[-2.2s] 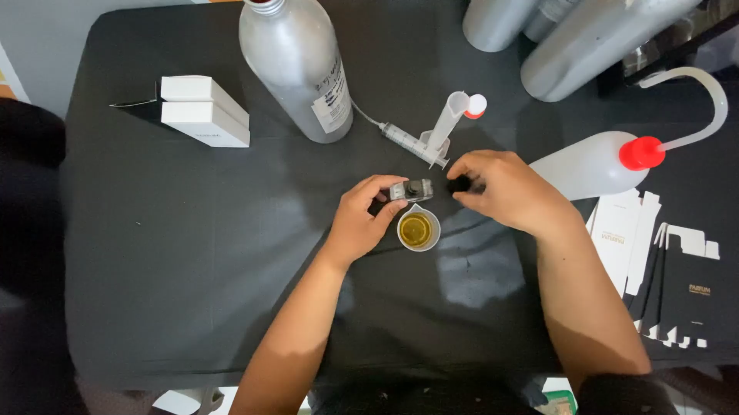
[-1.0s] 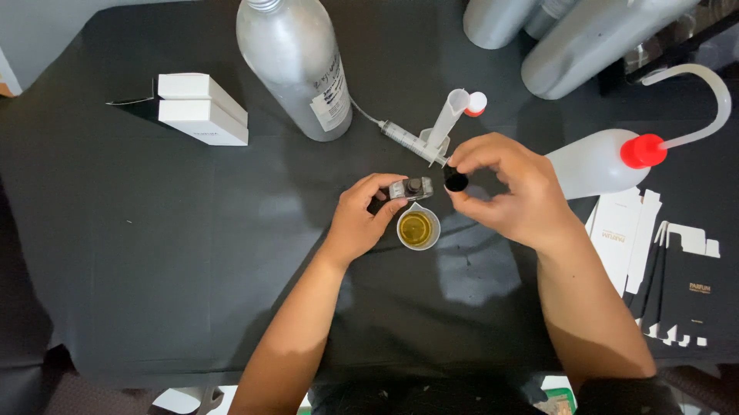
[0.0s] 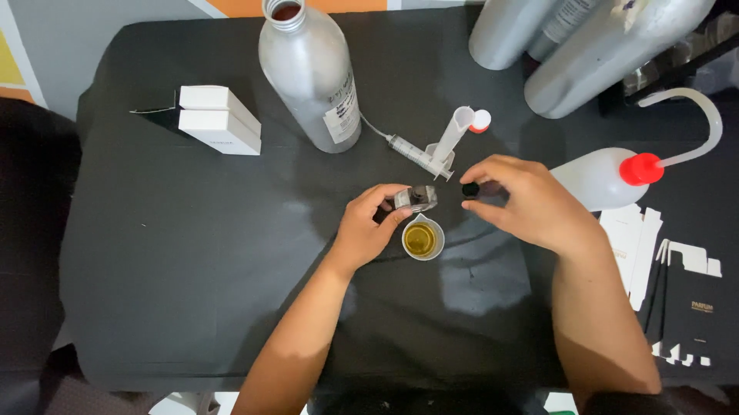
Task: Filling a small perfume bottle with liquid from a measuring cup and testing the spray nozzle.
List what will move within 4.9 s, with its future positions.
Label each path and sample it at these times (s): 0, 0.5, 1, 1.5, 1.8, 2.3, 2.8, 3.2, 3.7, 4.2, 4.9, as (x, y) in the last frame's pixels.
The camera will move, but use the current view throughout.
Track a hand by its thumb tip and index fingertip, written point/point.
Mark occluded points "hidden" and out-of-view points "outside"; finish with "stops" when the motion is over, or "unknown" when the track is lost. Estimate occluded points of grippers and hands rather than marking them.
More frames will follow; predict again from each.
right hand: (476, 205)/(466, 185) (456, 199)/(455, 174) (423, 200)/(413, 187) (443, 197)/(435, 179) (422, 201)/(418, 181) (422, 199)/(410, 188) (422, 204)/(409, 177) (416, 198)/(409, 169) (429, 195)/(409, 172) (409, 210)/(406, 172) (421, 204)/(412, 172)

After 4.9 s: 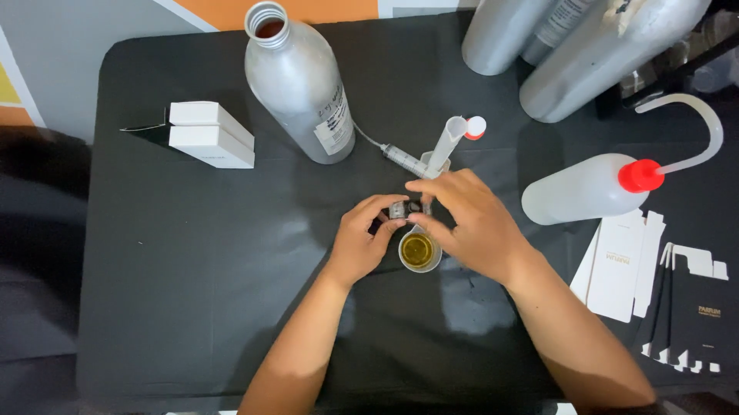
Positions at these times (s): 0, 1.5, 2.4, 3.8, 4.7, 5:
right hand: (416, 218)/(406, 187) (416, 219)/(402, 197) (423, 217)/(394, 197) (410, 215)/(397, 205) stops

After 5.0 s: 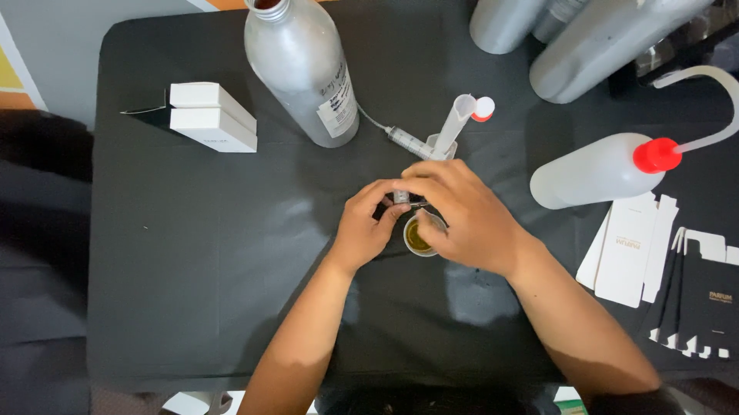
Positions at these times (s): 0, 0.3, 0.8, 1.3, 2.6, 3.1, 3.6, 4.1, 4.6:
right hand: (414, 209)/(397, 189) (410, 203)/(401, 183) (413, 208)/(407, 179) (420, 191)/(410, 164) (418, 197)/(406, 176) (416, 201)/(405, 174) (421, 199)/(402, 175) (408, 204)/(406, 174) (412, 199)/(402, 176)

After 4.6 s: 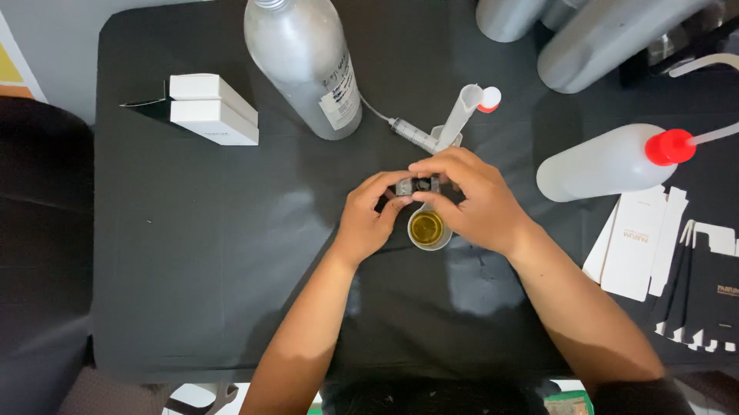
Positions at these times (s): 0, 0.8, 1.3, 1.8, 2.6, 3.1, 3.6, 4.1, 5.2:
black spray nozzle with dip tube: (423, 183) (424, 186) (425, 185) (462, 157) (564, 335) (565, 320) (542, 322) (499, 197) (473, 192)
right hand: (418, 192)/(408, 168) (421, 196)/(410, 162) (428, 190)/(414, 177) (464, 158)/(443, 151) (527, 149)/(523, 148) (550, 349)/(558, 319) (535, 341)/(528, 314) (493, 189)/(497, 183) (447, 258)/(468, 184)

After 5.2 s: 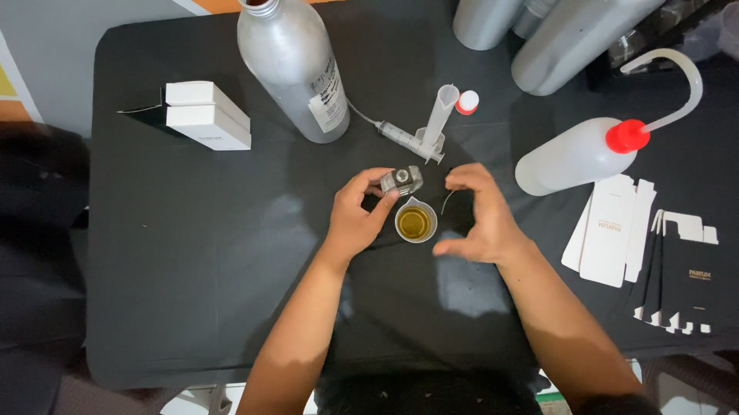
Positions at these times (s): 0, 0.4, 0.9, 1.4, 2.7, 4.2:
small clear glass perfume bottle: (401, 181) (401, 181) (405, 187) (408, 193) (407, 200) (414, 204)
black spray nozzle with dip tube: (454, 188) (468, 174) hidden hidden hidden hidden
small clear plastic measuring cup: (415, 221) (420, 216) (455, 199) (458, 201) (447, 184) (446, 187)
left hand: (396, 191)/(393, 170) (400, 194)/(393, 174) (409, 204)/(394, 192) (411, 212)/(399, 193) (412, 228)/(407, 172) (416, 229)/(410, 178)
right hand: (431, 251)/(449, 180) (405, 235)/(429, 194) (445, 211)/(458, 188) (431, 212)/(463, 181) (435, 204)/(460, 161) (433, 207)/(459, 167)

